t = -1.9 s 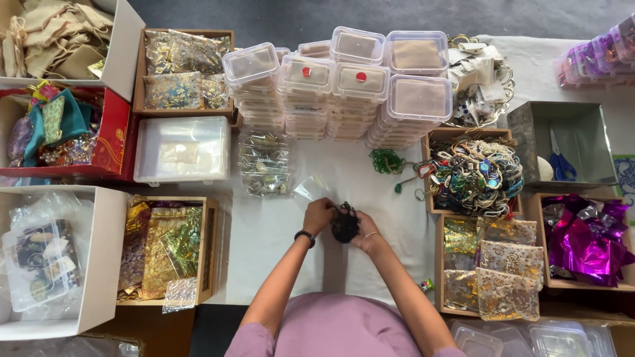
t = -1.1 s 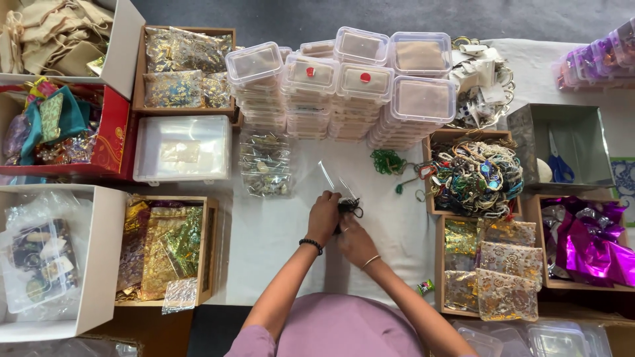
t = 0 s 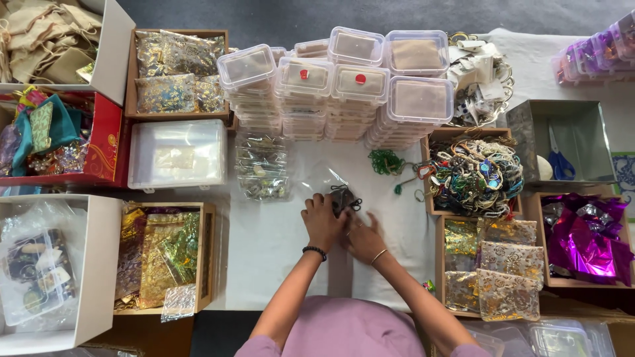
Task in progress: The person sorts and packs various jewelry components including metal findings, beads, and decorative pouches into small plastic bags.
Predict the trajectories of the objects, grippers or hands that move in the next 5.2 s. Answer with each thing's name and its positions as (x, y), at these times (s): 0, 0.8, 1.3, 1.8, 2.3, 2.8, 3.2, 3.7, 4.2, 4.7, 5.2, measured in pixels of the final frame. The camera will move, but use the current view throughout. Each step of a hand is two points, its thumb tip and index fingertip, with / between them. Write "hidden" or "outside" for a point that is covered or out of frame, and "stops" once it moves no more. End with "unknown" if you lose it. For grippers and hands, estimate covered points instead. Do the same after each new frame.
black bead necklace: (342, 199) (323, 189) (317, 187) (319, 185) (316, 179) (315, 178) (315, 178) (323, 188) (349, 198) (347, 194) (347, 186)
small clear plastic bag: (327, 187) (323, 187) (318, 189) (322, 189) (319, 185) (325, 188) (317, 185) (323, 187) (348, 189) (346, 178) (347, 171)
left hand: (343, 212)/(330, 199) (323, 215)/(319, 207) (322, 220)/(316, 209) (311, 220)/(317, 216) (309, 223)/(318, 219) (307, 198)/(311, 212) (293, 210)/(292, 198) (298, 200)/(296, 196) (332, 198)/(339, 194) (328, 186)/(337, 186) (324, 182)/(325, 175)
right hand: (341, 248)/(343, 228) (330, 224)/(324, 211) (330, 226)/(334, 197) (321, 222)/(320, 199) (313, 226)/(315, 198) (369, 198)/(367, 197) (350, 184)/(343, 182) (345, 180)/(344, 174) (368, 175)/(366, 165) (373, 179)/(380, 174) (374, 174)/(375, 166)

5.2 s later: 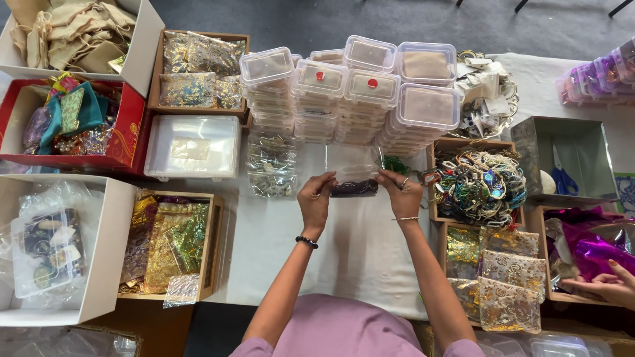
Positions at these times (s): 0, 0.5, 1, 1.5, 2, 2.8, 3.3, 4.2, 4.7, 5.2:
black bead necklace: (354, 187) (340, 190) (279, 214) (261, 199) stops
small clear plastic bag: (354, 174) (340, 189) (280, 212) (262, 197) stops
green bead necklace with cord: (395, 166) (395, 166) (395, 166) (395, 166) (395, 166) (395, 166) (395, 166) (395, 166) (387, 172) (367, 215)
small clear plastic bag: hidden hidden hidden hidden hidden hidden (224, 175) (321, 199) (325, 199) (330, 207)
large clear hinged box lid: (192, 147) (192, 147) (192, 147) (192, 147) (176, 134) (193, 141) (179, 136) (185, 149) stops
left hand: (332, 181)/(334, 174) (319, 189)/(313, 187) (260, 199)/(258, 197) (232, 188)/(232, 188) (202, 166)/(198, 144) (216, 157)/(209, 157) (211, 176)/(214, 174) (332, 231)/(334, 213) (331, 226)/(334, 219) (341, 227)/(343, 221)
right hand: (381, 177)/(382, 170) (367, 181)/(371, 181) (300, 199)/(300, 202) (320, 198)/(319, 197) (340, 211)/(335, 213) (339, 212)/(334, 215) (339, 213)/(334, 215) (386, 196)/(392, 187) (386, 184)/(391, 185) (353, 226)/(352, 228)

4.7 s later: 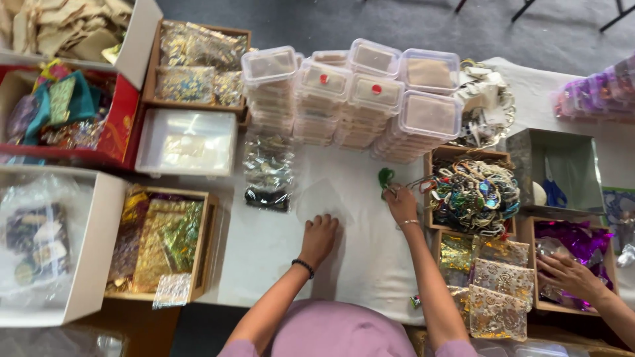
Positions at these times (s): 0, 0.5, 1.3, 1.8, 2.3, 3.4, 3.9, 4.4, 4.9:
green bead necklace with cord: (386, 178) (363, 223) (356, 217) (357, 217) (360, 219) (343, 228) (365, 230) (356, 235) (335, 233)
small clear plastic bag: (323, 203) (329, 212) (309, 204) (318, 192) (329, 204) (322, 201) (320, 202) (325, 209) (316, 201)
left hand: (329, 231)/(332, 224) (340, 233)/(341, 226) (321, 227)/(321, 216) (319, 212)/(321, 194) (337, 224)/(337, 216) (327, 219)/(331, 213) (330, 220)/(330, 216) (330, 221)/(330, 217) (329, 213)/(329, 212)
right hand: (385, 191)/(389, 192) (350, 231)/(349, 233) (338, 222)/(346, 224) (366, 218)/(368, 214) (367, 217)/(374, 212) (361, 229)/(361, 226) (384, 236)/(389, 225) (366, 225)/(365, 216) (340, 268)/(339, 263)

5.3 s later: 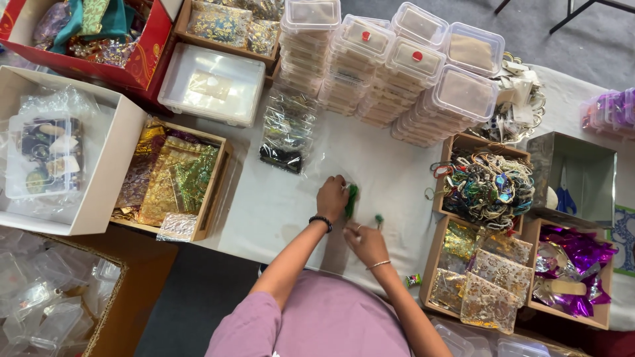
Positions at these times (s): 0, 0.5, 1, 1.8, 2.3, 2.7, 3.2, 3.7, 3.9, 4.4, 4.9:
green bead necklace with cord: (351, 200) (349, 197) (353, 193) (351, 185) (352, 183) (350, 173) (345, 157) stops
small clear plastic bag: (328, 172) (321, 182) (333, 179) (346, 167) (351, 173) (348, 165) (346, 164) (349, 170) stops
left hand: (346, 190)/(343, 185) (344, 188)/(341, 187) (351, 194)/(349, 188) (348, 197)/(343, 181) (339, 203)/(339, 188) (333, 210)/(338, 190) (330, 213)/(334, 193) (332, 211)/(336, 191) (332, 211)/(335, 191) (331, 211)/(334, 196) (350, 227)/(352, 224)
right hand: (345, 234)/(344, 228) (351, 197)/(354, 195) (354, 196)/(357, 191) (361, 199)/(357, 187) (350, 216)/(349, 195) (340, 203)/(347, 180) (334, 184)/(344, 165) (347, 225)/(345, 204) (343, 223)/(342, 200) (343, 219)/(354, 201) (363, 215)/(373, 216)

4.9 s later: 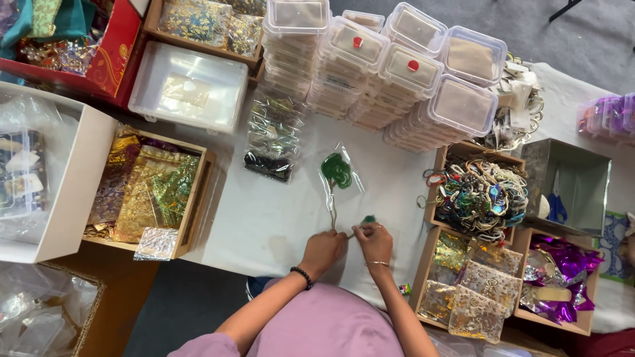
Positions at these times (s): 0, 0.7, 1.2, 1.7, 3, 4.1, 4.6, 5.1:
left hand: (341, 241)/(342, 238) (338, 232)/(339, 232) (345, 222)/(341, 227) (347, 212)/(343, 225) (337, 208)/(335, 204) (334, 206)/(333, 200) (332, 210)/(330, 207) (325, 208)/(325, 199)
right hand: (354, 227)/(365, 228) (353, 225)/(350, 221) (351, 228)/(350, 218) (352, 218)/(352, 211) (347, 199)/(347, 192) (338, 196)/(337, 191) (334, 204)/(328, 181) (333, 213)/(328, 188)

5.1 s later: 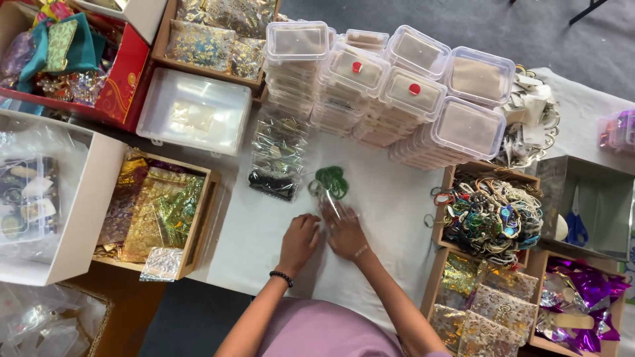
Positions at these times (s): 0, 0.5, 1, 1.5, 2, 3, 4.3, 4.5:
green bead necklace with cord: (330, 182) (327, 186) (311, 219) (330, 230) (329, 221) (327, 215) (315, 218) (315, 218)
small clear plastic bag: (332, 190) (331, 194) (315, 216) (321, 223) (332, 219) (328, 218) (314, 231) (316, 230)
left hand: (318, 230)/(318, 221) (322, 210)/(323, 204) (315, 221)/(316, 212) (278, 220)/(302, 206) (316, 219)/(324, 211) (308, 219)/(309, 214) (277, 249)/(287, 246) (280, 251)/(287, 246)
right hand: (328, 233)/(323, 207) (369, 224)/(371, 207) (342, 218)/(347, 193) (339, 232)/(340, 229) (363, 227)/(360, 226) (345, 227)/(349, 224) (325, 259)/(327, 253) (329, 259)/(331, 254)

